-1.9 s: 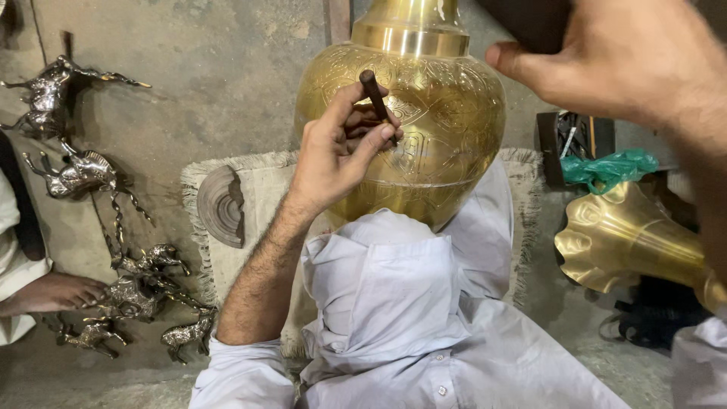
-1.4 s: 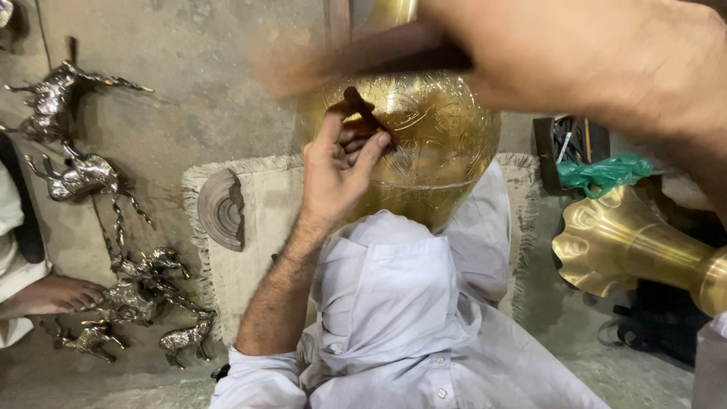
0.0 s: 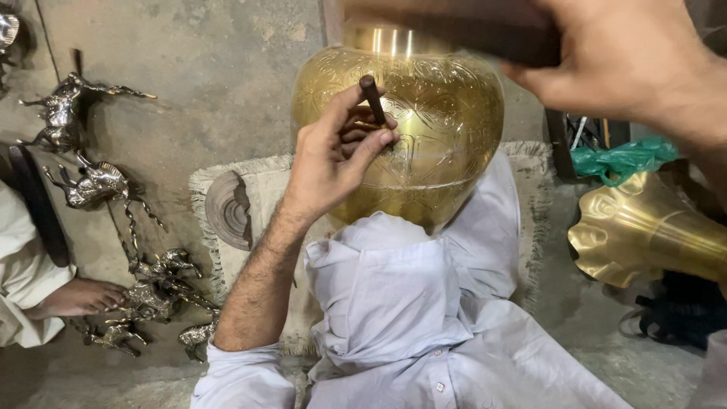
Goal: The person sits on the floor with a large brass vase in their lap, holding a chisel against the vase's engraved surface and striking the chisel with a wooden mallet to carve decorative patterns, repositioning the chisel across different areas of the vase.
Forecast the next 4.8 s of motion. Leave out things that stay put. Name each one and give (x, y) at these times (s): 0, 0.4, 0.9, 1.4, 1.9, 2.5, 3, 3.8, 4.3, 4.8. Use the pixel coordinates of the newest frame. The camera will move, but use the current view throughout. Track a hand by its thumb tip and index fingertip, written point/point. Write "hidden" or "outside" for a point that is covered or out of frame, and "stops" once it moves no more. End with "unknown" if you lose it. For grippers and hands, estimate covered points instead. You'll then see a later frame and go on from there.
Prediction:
dark metal chisel: (376, 107) (393, 107) (429, 117) (424, 105) (442, 113) (375, 133) (369, 141) (451, 135) (456, 138) (416, 111)
flat wooden mallet: (466, 25) (464, 50) (527, 69) (491, 100) (549, 78) (425, 70) (360, 83) (579, 123) (644, 118) (503, 137)
left hand: (384, 134)/(375, 87) (389, 134)/(387, 85) (406, 145)/(434, 99) (415, 133)/(430, 78) (421, 137)/(443, 94) (383, 151)/(363, 116) (383, 155)/(362, 137) (429, 151)/(465, 121) (428, 152)/(468, 126) (401, 140)/(426, 93)
right hand: (522, 73)/(545, 28) (529, 80)/(536, 25) (529, 129)/(555, 92) (526, 138)/(541, 111) (548, 122)/(580, 82) (536, 70)/(505, 29) (490, 58)/(465, 31) (538, 159)/(570, 129) (540, 166)/(573, 152) (510, 175)/(532, 149)

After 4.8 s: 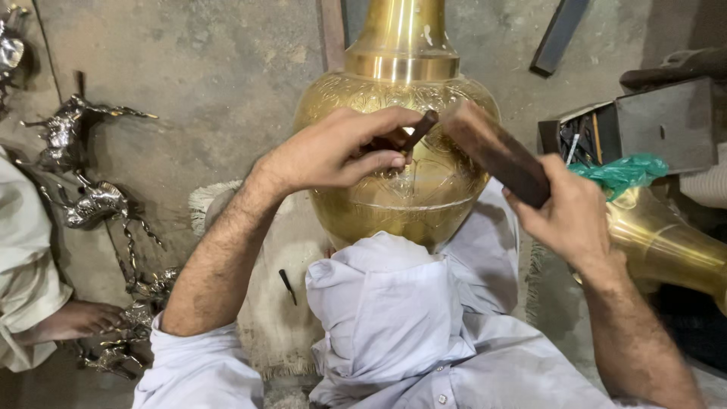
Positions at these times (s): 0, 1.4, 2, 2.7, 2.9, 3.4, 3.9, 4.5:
dark metal chisel: (417, 134) (350, 154) (357, 153) (433, 162) (440, 160) (440, 159) (314, 131) (435, 112)
flat wooden mallet: (500, 156) (365, 76) (333, 103) (585, 142) (501, 147) (526, 162) (538, 223) (527, 180)
left hand: (402, 162)/(426, 117) (367, 170)/(344, 147) (364, 167)/(346, 137) (411, 175)/(446, 148) (418, 176)/(457, 151) (417, 172)/(453, 150) (328, 151)/(316, 110) (433, 137)/(444, 85)
right hand: (508, 192)/(529, 167) (477, 24)/(460, 5) (417, 64)/(405, 35) (511, 163)/(546, 136) (502, 185)/(525, 166) (529, 186)/(554, 173) (469, 233)/(482, 225) (487, 226)/(505, 205)

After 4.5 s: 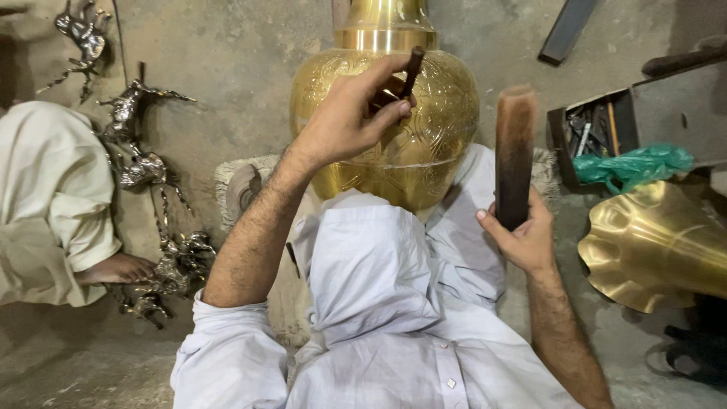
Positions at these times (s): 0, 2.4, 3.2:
dark metal chisel: (409, 82) (384, 90) (400, 92)
flat wooden mallet: (515, 159) (395, 1) (431, 28)
left hand: (409, 107)/(416, 56) (388, 115)/(382, 85) (395, 119)/(395, 86)
right hand: (473, 204)/(494, 185) (461, 53)/(458, 10) (474, 76)/(496, 35)

